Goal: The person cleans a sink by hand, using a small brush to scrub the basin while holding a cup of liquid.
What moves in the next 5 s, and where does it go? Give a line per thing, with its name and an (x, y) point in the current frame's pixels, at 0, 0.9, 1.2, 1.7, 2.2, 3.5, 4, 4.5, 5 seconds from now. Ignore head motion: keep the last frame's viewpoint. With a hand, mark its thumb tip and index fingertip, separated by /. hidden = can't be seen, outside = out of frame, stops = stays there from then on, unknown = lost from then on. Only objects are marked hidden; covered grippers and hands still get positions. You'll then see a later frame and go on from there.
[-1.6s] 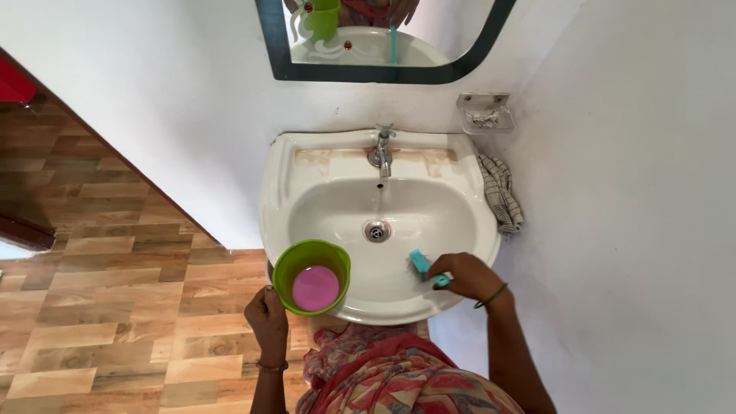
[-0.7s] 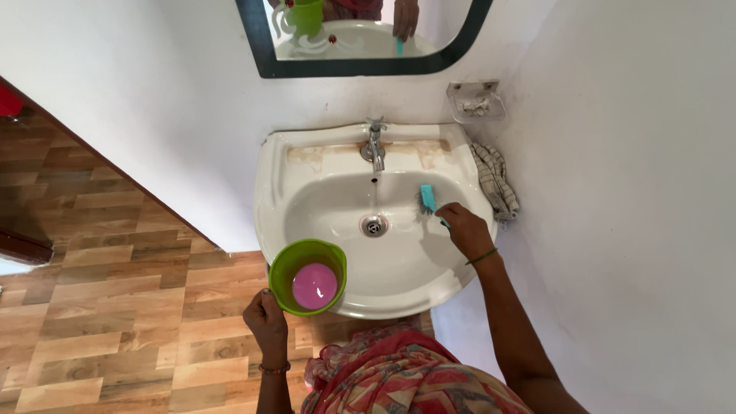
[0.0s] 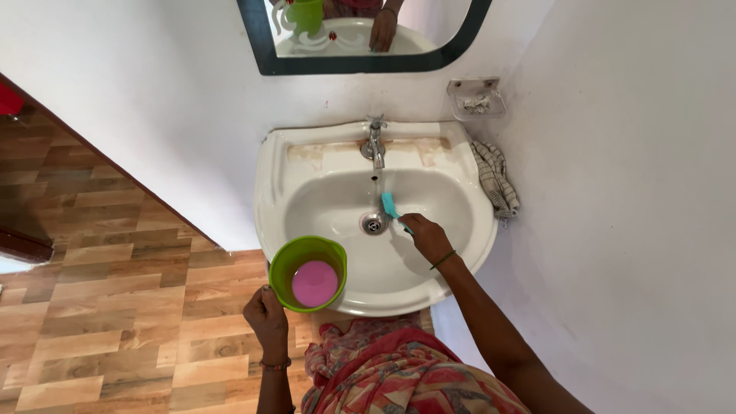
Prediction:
teal scrub brush: (396, 213) (347, 233) (381, 236) (382, 235) (387, 241) (414, 258) (405, 265) (392, 266) (397, 269)
right hand: (410, 228)/(401, 219) (365, 242)/(356, 234) (393, 257)/(385, 248) (395, 265)/(387, 248) (403, 276)/(393, 254) (422, 297)/(415, 273) (410, 296)/(406, 273) (401, 298)/(394, 279) (397, 298)/(393, 279)

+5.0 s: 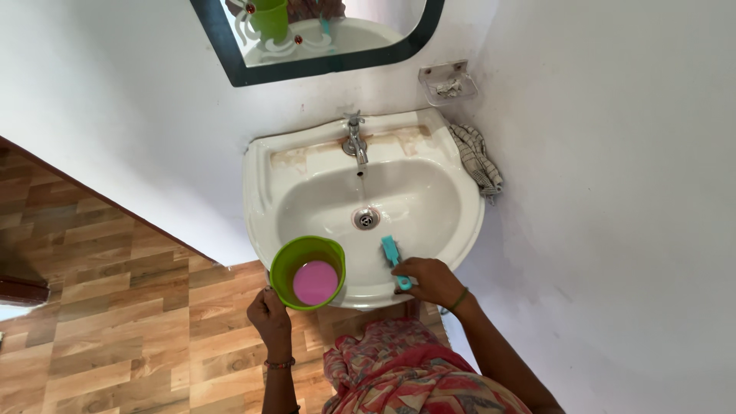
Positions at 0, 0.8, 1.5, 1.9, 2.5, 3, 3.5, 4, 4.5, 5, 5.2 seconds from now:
green plastic mug: (307, 273) (308, 275) (305, 275) (308, 279) (309, 284) (319, 278) stops
teal scrub brush: (396, 262) (396, 258) (393, 255) (410, 245) (434, 239) (430, 219) (411, 208) (407, 221) (394, 228) (393, 235) (402, 213)
left hand: (268, 289)/(278, 308) (268, 291)/(278, 311) (267, 293)/(275, 313) (267, 296)/(276, 315) (268, 300)/(279, 317) (280, 300)/(293, 317) stops
right hand: (400, 290)/(393, 272) (398, 287)/(395, 267) (400, 285)/(395, 267) (424, 266)/(411, 260) (443, 260)/(433, 251) (442, 241)/(433, 232) (426, 223)/(415, 219) (425, 237)/(412, 235) (419, 244)/(403, 241) (420, 251)/(405, 249) (425, 233)/(409, 228)

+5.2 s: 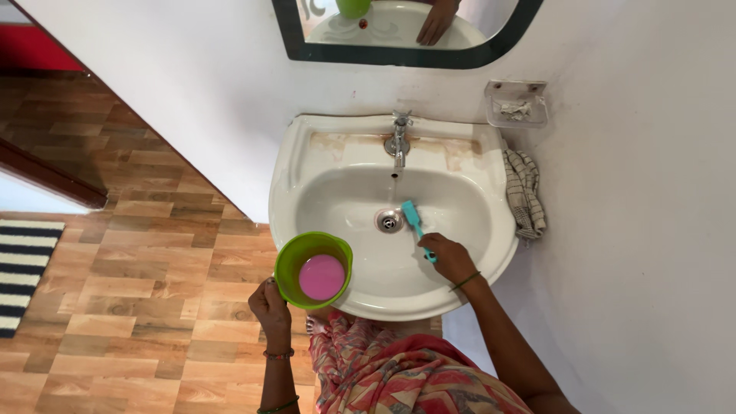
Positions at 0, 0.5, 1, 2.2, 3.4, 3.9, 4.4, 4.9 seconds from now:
teal scrub brush: (417, 229) (424, 245) (397, 254) (419, 274) (429, 276) (429, 274) (426, 265) (429, 260)
right hand: (436, 256)/(421, 246) (435, 270)/(424, 256) (409, 287)/(398, 270) (426, 301)/(419, 282) (438, 312)/(431, 289) (432, 305)/(428, 285) (430, 304)/(426, 281) (432, 290)/(425, 274)

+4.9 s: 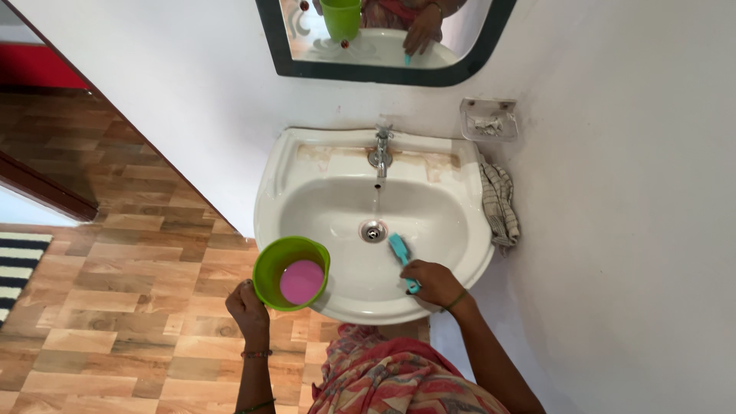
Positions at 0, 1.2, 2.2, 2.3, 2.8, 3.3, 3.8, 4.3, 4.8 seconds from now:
teal scrub brush: (405, 262) (368, 279) (363, 262) (352, 272) (342, 254) (350, 233) (353, 222) (407, 220) (429, 238)
right hand: (407, 292)/(401, 276) (374, 305)/(367, 289) (368, 287)/(364, 271) (361, 292)/(357, 277) (356, 275)/(347, 258) (359, 255)/(349, 242) (363, 236)/(355, 228) (415, 237)/(410, 228) (439, 254)/(434, 245)

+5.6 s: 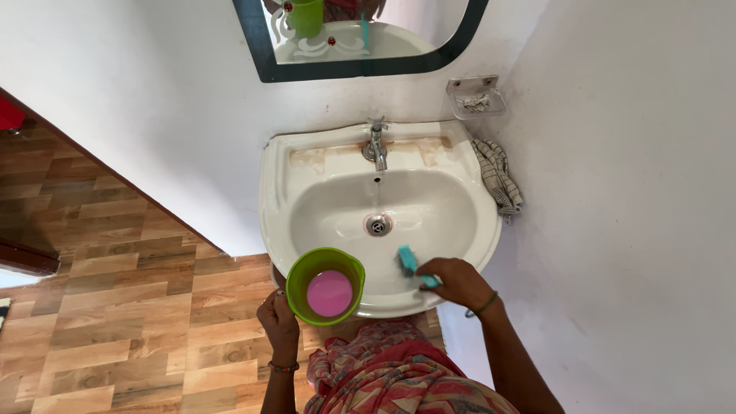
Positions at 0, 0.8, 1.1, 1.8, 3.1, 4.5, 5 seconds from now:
teal scrub brush: (416, 267) (403, 272) (397, 262) (395, 268) (391, 252) (384, 228) (392, 239)
right hand: (422, 290)/(419, 274) (412, 297)/(407, 280) (405, 296)/(400, 277) (404, 289)/(397, 275) (404, 279)/(393, 268) (399, 260)/(388, 246) (402, 273)/(396, 256)

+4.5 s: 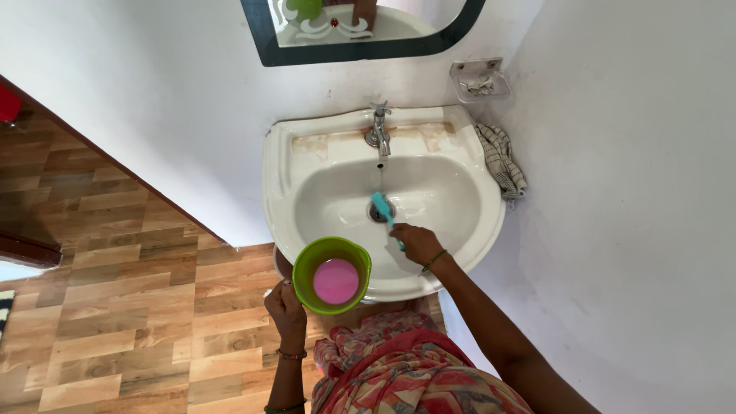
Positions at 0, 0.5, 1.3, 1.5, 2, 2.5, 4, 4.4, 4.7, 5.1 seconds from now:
teal scrub brush: (388, 217) (396, 228) (396, 248) (399, 249) (413, 256) (428, 249) (413, 244) (418, 255) (426, 253) (427, 248)
left hand: (286, 284)/(291, 303) (287, 283)/(293, 303) (288, 282)/(294, 301) (286, 282)/(295, 302) (285, 285)/(292, 302) (288, 284)/(300, 303) (294, 282)/(306, 300) stops
right hand: (403, 249)/(392, 235) (406, 261)/(400, 245) (398, 277)/(394, 260) (399, 279)/(395, 263) (419, 286)/(412, 270) (435, 279)/(428, 262) (424, 270)/(415, 256) (434, 273)/(421, 260) (438, 273)/(427, 259) (440, 270)/(431, 255)

